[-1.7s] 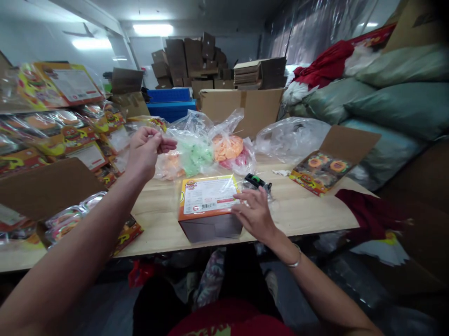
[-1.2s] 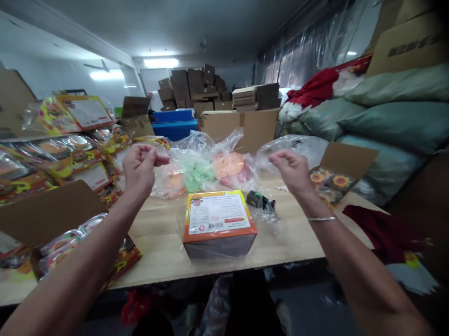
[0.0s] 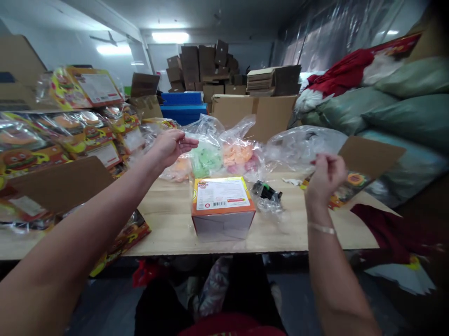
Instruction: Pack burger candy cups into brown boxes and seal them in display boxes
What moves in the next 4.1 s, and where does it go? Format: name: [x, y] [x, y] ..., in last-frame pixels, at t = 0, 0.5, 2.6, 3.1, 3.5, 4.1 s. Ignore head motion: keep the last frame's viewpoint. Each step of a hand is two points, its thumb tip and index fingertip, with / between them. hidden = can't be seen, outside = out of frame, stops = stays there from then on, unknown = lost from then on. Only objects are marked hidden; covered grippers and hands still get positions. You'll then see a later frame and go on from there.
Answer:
orange and yellow display box with white label: [222, 206] [220, 206] hidden [225, 198] [219, 198] [216, 195]
clear plastic wrapping bag: [222, 215] [221, 215] hidden [223, 199] [213, 200] [213, 198]
left hand: [185, 134]/[186, 133] [173, 145]/[171, 146] unknown
right hand: [315, 156]/[311, 161] [202, 213]/[197, 210] unknown

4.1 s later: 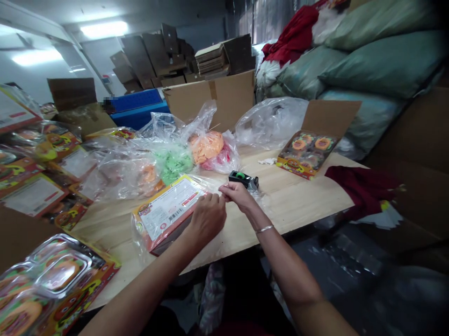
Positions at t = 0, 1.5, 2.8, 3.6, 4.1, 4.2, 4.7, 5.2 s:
orange and yellow display box with white label: [170, 215] [164, 205] [167, 202] [170, 206] [167, 204] stops
clear plastic wrapping bag: [175, 215] [167, 211] [170, 207] [172, 213] [168, 211] stops
left hand: [222, 209]/[222, 207] [201, 219]/[196, 212] [201, 221]/[197, 205] [202, 225]/[199, 206] [201, 227]/[200, 207] [201, 226]/[201, 208] [201, 228]/[198, 209] [199, 220]/[196, 219]
right hand: [218, 189]/[221, 192] [251, 198]/[252, 201] unknown

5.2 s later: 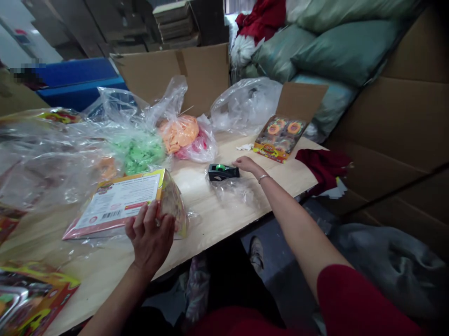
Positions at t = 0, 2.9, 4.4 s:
orange and yellow display box with white label: [126, 209] [151, 198] [148, 199]
clear plastic wrapping bag: [130, 217] [157, 204] [157, 204]
left hand: [173, 218]/[170, 218] [157, 200]/[142, 191] [180, 216]/[159, 193]
right hand: [234, 162]/[237, 166] [237, 172]/[243, 174] [190, 211]/[198, 214]

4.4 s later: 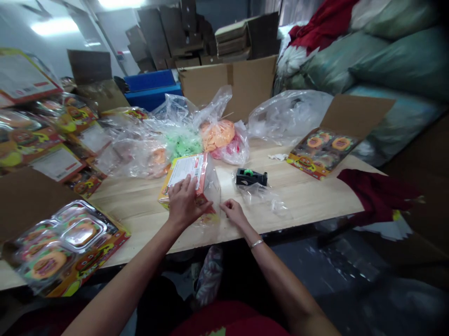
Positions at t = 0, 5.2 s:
orange and yellow display box with white label: [189, 182] [19, 75]
display box of burger candy cups: [63, 241] [198, 201]
clear plastic wrapping bag: [195, 188] [21, 83]
left hand: [210, 202]/[197, 179] [170, 189]/[177, 189]

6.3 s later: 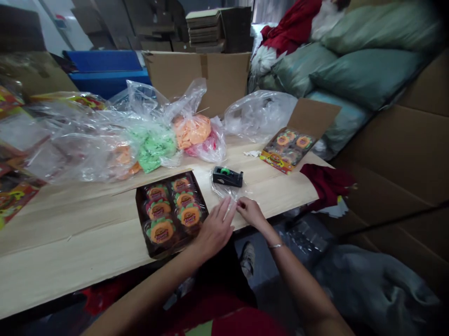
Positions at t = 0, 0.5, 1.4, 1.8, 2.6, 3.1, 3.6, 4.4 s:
black tape dispenser: [227, 176] [227, 178] [237, 175] stops
clear plastic wrapping bag: [232, 199] [232, 204] [252, 229] [245, 214] [227, 244] [212, 261] [208, 257] [201, 271]
left hand: [226, 223]/[233, 207] [234, 227]/[239, 227] [183, 200]/[184, 202] [158, 209]/[157, 219] [209, 229]/[193, 188] [161, 187]/[148, 205] [132, 197]/[139, 214] [134, 249]/[126, 249]
right hand: [237, 206]/[238, 210] [234, 185]/[238, 171] [264, 225]/[260, 226] [258, 171]/[258, 177] unknown

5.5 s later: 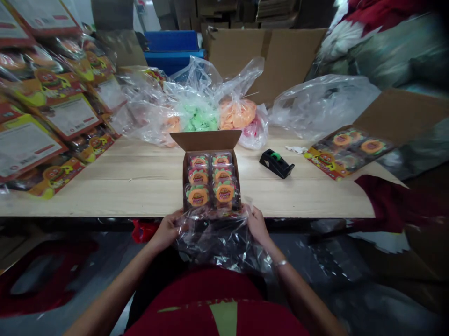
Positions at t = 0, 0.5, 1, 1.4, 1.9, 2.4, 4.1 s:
display box of burger candy cups: [211, 179] [211, 179] [211, 179] [211, 179] [211, 179] [208, 193] [225, 199]
clear plastic wrapping bag: [217, 240] [205, 282] [213, 248] [216, 245] [215, 221] [214, 228] [228, 230]
right hand: [243, 203]/[239, 209] [262, 273]/[250, 259] [241, 231]/[248, 235] [249, 225]/[251, 228] [247, 187]/[248, 194] [249, 188]/[250, 193] [252, 194]/[249, 197]

